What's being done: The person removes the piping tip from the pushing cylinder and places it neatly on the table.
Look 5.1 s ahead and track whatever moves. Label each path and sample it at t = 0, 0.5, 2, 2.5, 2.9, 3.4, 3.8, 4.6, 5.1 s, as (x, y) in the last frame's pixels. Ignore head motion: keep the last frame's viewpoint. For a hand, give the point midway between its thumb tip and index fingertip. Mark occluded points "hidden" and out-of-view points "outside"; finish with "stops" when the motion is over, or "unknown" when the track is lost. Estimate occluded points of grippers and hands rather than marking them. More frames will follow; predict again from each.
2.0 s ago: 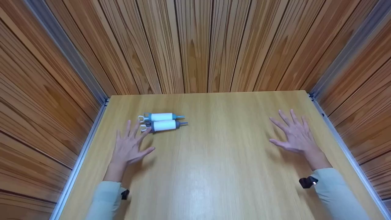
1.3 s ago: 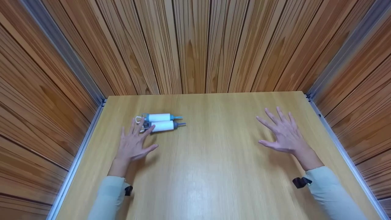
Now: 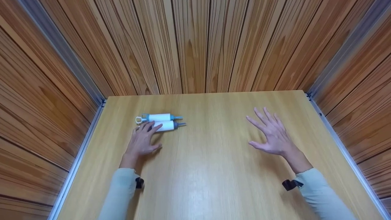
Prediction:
white pushing cylinder with dark gray plunger cap: (162, 126) (163, 128) (166, 131) (167, 129) (168, 129) (172, 129) (179, 128) (192, 129) (198, 131)
gray piping tip: (178, 125) (178, 123) (181, 125) (182, 121) (184, 122) (189, 123) (197, 123) (213, 126) (220, 128)
left hand: (165, 135) (165, 134) (163, 135) (162, 133) (163, 133) (167, 133) (174, 133) (186, 134) (191, 135)
right hand: (251, 131) (251, 129) (258, 127) (257, 126) (256, 129) (251, 131) (247, 134) (242, 135) (239, 134)

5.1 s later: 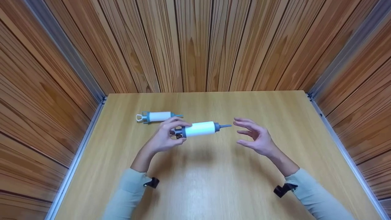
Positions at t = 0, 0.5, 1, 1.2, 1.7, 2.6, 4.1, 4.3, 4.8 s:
white pushing cylinder with dark gray plunger cap: (199, 129) (205, 129) (209, 129) (211, 130) (211, 131) (210, 133) (209, 135) stops
gray piping tip: (221, 126) (227, 127) (232, 128) (233, 129) (234, 131) (232, 132) stops
left hand: (192, 133) (198, 133) (202, 133) (203, 133) (205, 134) (207, 137) stops
right hand: (240, 133) (237, 131) (234, 132) (233, 132) (233, 132) (231, 134) stops

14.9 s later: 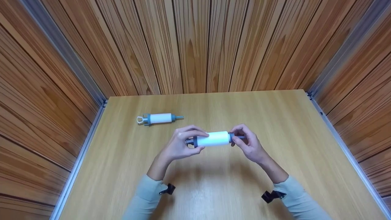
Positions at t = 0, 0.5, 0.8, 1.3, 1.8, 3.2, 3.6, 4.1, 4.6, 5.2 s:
white pushing cylinder with dark gray plunger cap: (211, 139) (211, 138) (211, 139) (211, 139) (211, 139) (207, 133) (204, 129) (203, 128) (201, 129) (198, 131)
left hand: (209, 142) (209, 142) (209, 142) (209, 142) (209, 142) (204, 136) (202, 132) (202, 131) (199, 131) (196, 133)

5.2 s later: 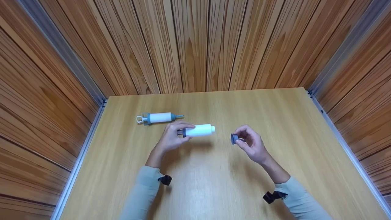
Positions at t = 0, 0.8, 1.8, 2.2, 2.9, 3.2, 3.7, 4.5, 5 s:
white pushing cylinder with dark gray plunger cap: (197, 130) (191, 133) (187, 133) stops
gray piping tip: (235, 138) (235, 138) (234, 138) (233, 138) (233, 135) (231, 135) (230, 133) (224, 131) (220, 129)
left hand: (196, 132) (190, 134) (187, 134) (187, 134) (186, 133) (186, 132) (188, 130) (195, 126) (203, 126)
right hand: (238, 138) (238, 138) (237, 138) (237, 138) (237, 135) (235, 134) (234, 132) (227, 132) (223, 130)

